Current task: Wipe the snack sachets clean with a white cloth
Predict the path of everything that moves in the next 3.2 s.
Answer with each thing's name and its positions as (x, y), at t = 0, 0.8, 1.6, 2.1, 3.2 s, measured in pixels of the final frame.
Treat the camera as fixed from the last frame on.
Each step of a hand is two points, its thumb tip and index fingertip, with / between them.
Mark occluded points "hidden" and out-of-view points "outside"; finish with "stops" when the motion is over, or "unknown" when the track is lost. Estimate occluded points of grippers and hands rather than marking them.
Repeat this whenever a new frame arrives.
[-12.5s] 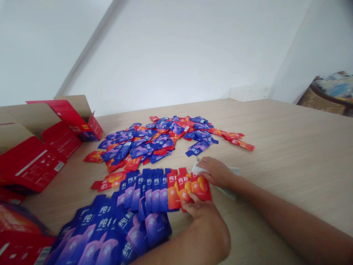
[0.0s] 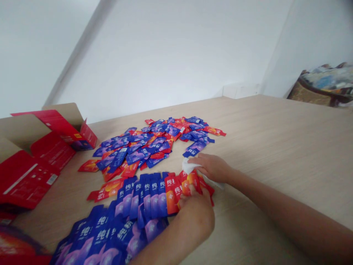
white cloth: (190, 167) (184, 176) (182, 188) (183, 182) (189, 170)
red-orange snack sachet: (180, 193) (180, 202) (182, 208) (181, 207) (180, 206)
right hand: (196, 169)/(189, 164) (191, 178)/(184, 174) (191, 183)/(182, 181) (193, 182)/(184, 178) (195, 171)/(188, 167)

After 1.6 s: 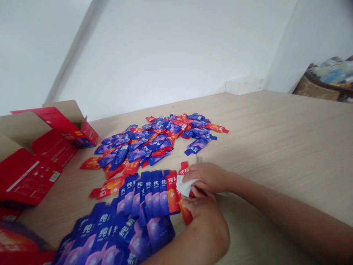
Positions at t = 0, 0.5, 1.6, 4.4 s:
white cloth: (185, 186) (185, 180) (192, 168) (238, 164)
right hand: (194, 182)/(185, 179) (195, 180)/(186, 176) (198, 169)/(190, 165) (203, 165)/(200, 159)

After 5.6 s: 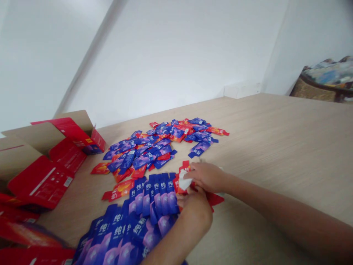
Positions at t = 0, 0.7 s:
white cloth: (185, 181) (185, 168)
right hand: (193, 178)/(186, 176) (192, 168)/(186, 167)

